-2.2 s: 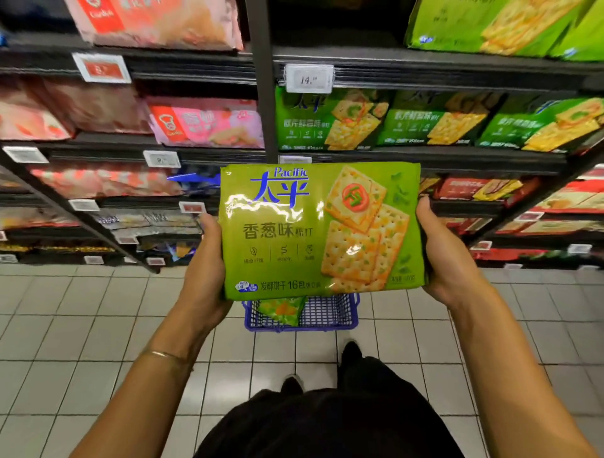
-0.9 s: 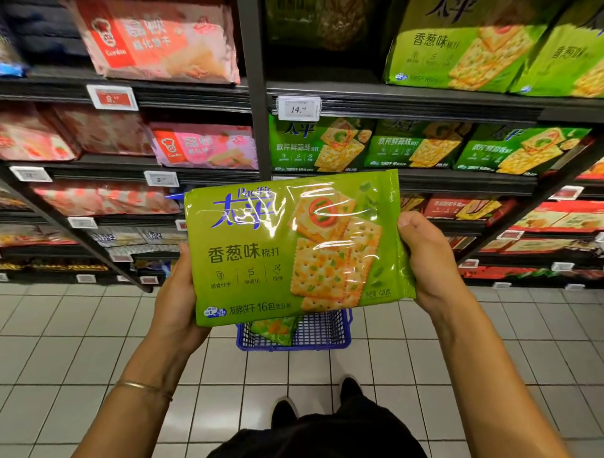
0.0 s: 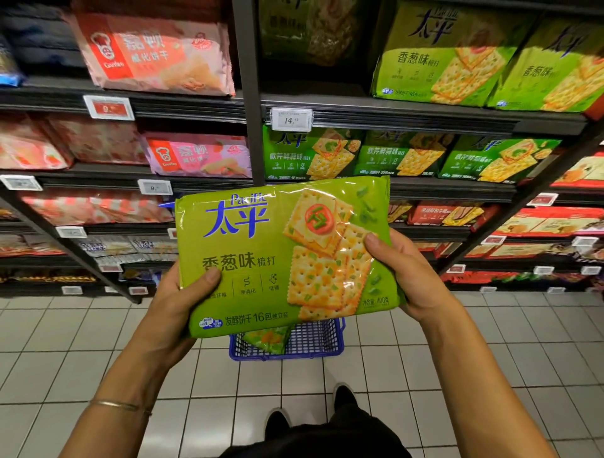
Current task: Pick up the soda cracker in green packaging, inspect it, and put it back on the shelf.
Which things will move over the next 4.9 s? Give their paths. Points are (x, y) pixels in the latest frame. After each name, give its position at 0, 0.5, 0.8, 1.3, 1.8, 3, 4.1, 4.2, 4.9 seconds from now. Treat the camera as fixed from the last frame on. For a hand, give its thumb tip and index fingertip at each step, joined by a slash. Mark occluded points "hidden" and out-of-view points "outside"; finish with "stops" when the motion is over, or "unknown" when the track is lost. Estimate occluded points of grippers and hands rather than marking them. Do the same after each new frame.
green Pacific soda cracker pack: (288, 255) (278, 266) (273, 271) (269, 272) (260, 269) (297, 265) (290, 240) (299, 241) (268, 253)
left hand: (214, 276)/(224, 255) (208, 288)/(213, 262) (202, 292)/(207, 264) (196, 288)/(206, 264) (179, 285)/(196, 263) (274, 252)/(275, 221) (269, 282)/(252, 246) (268, 288)/(247, 245) (224, 248)/(255, 248)
right hand: (364, 236)/(347, 226) (352, 249)/(337, 236) (340, 250)/(331, 237) (332, 244)/(315, 247) (351, 214)/(318, 226) (338, 231)/(305, 244) (344, 247)/(337, 231) (343, 252)/(339, 234) (313, 221)/(298, 221)

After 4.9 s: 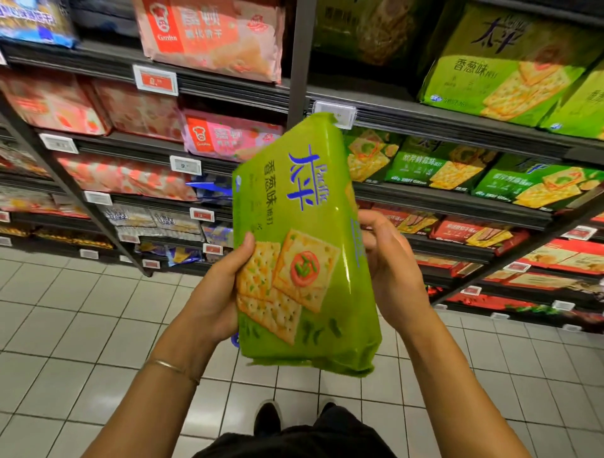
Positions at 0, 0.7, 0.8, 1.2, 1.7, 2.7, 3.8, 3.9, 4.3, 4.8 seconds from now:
green Pacific soda cracker pack: (302, 247) (303, 250) (301, 250) (312, 265) (288, 253) (338, 237) (414, 65) (400, 63) (363, 60) (365, 54)
left hand: (257, 236)/(286, 240) (289, 273)/(310, 268) (288, 270)/(310, 269) (279, 261)/(299, 262) (270, 248)/(257, 252) (324, 231)/(306, 192) (352, 60)/(347, 56) (343, 54)/(337, 48) (331, 39)/(303, 35) (364, 61)/(310, 42)
right hand: (359, 221)/(336, 219) (354, 197)/(334, 207) (353, 199)/(334, 209) (345, 230)/(317, 238) (372, 245)/(328, 248) unknown

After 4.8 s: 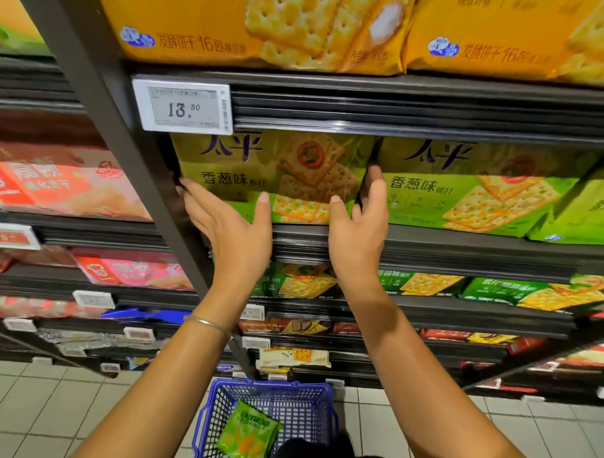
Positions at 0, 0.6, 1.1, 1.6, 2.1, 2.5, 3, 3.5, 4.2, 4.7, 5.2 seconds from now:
green Pacific soda cracker pack: (274, 175) (260, 173) (260, 173) (260, 173) (260, 173) (260, 173) hidden hidden hidden hidden hidden
green Pacific soda cracker pack: (472, 187) (472, 187) (541, 189) (594, 206) outside outside outside outside outside outside hidden
left hand: (263, 194)/(183, 181) (372, 248)/(332, 206) (418, 213)/(384, 189) (456, 205)/(403, 181) (435, 219)/(407, 198) (444, 289)/(427, 282) (336, 455)/(357, 428) outside outside outside outside
right hand: (337, 196)/(371, 167) (466, 251)/(487, 226) (519, 216)/(563, 197) (522, 234)/(556, 229) outside (578, 324)/(564, 298) (518, 430)/(482, 400) outside outside outside outside

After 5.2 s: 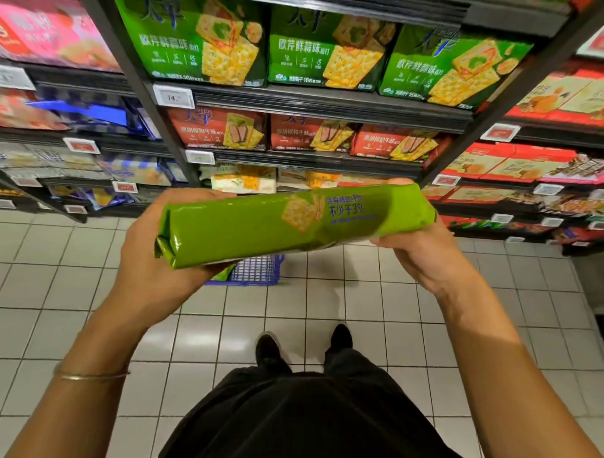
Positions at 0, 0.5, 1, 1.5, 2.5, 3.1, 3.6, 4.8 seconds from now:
green Pacific soda cracker pack: (294, 223) (277, 230) (211, 236) (231, 245) (270, 230) (270, 233) (312, 247) (311, 191)
left hand: (237, 252)/(214, 194) (182, 220)/(189, 182) unknown
right hand: (371, 244)/(371, 194) (372, 207)/(353, 193) (337, 206)/(299, 209) (331, 208)/(302, 229) (340, 219)/(312, 233) (325, 263)/(319, 266) (326, 206)/(300, 218) (364, 123)/(343, 124)

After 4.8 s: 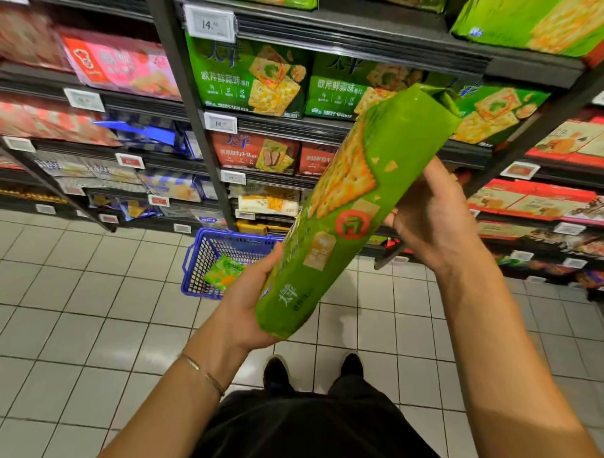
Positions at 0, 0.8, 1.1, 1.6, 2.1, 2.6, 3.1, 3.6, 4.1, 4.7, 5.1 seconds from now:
green Pacific soda cracker pack: (349, 208) (305, 212) (336, 213) (337, 206) (323, 223) (320, 227) (287, 219) (302, 216) (333, 226) (338, 234) (345, 226)
left hand: (292, 248)/(314, 259) (239, 216)/(232, 183) (250, 246)/(239, 173) (207, 157)/(258, 167) (267, 141)/(319, 156) (250, 136)/(285, 154) (192, 159)/(253, 180) (184, 156)/(270, 177) (288, 263)/(273, 198) (296, 249)/(332, 290) (286, 235)/(328, 260)
right hand: (403, 151)/(381, 151) (388, 235)/(381, 198) (405, 235)/(407, 196) (435, 193)/(408, 184) (335, 260)/(317, 264) (341, 257)/(314, 266) (359, 228)/(335, 244) (361, 236)/(343, 236) (393, 249)/(383, 218) (391, 158)/(377, 164) (422, 141)/(389, 150)

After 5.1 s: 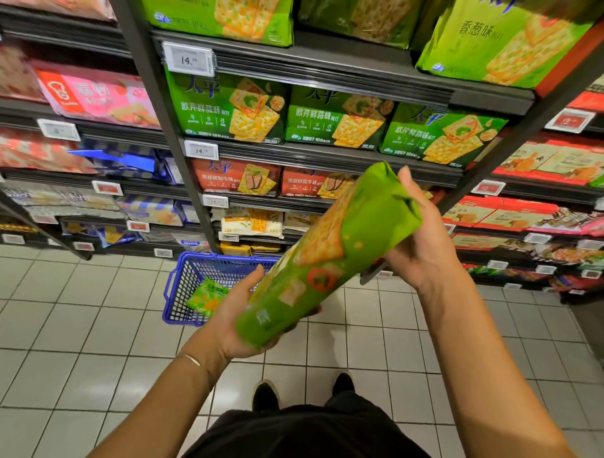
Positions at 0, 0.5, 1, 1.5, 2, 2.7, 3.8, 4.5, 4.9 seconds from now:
green Pacific soda cracker pack: (328, 253) (349, 233) (341, 191) (403, 39) (393, 13) (376, 3) outside outside outside
left hand: (271, 263)/(313, 286) (252, 225)/(293, 243) (279, 147)/(278, 164) (320, 11)/outside outside (331, 1)/outside outside/(294, 1) (368, 49)/(361, 42) (489, 26)/(457, 15)
right hand: (396, 172)/(366, 180) (422, 192)/(395, 195) (403, 188)/(395, 178) (450, 43)/(479, 41) (434, 10)/outside (427, 12)/outside (438, 27)/(434, 27) (502, 70)/(498, 65) (553, 48)/(570, 46)

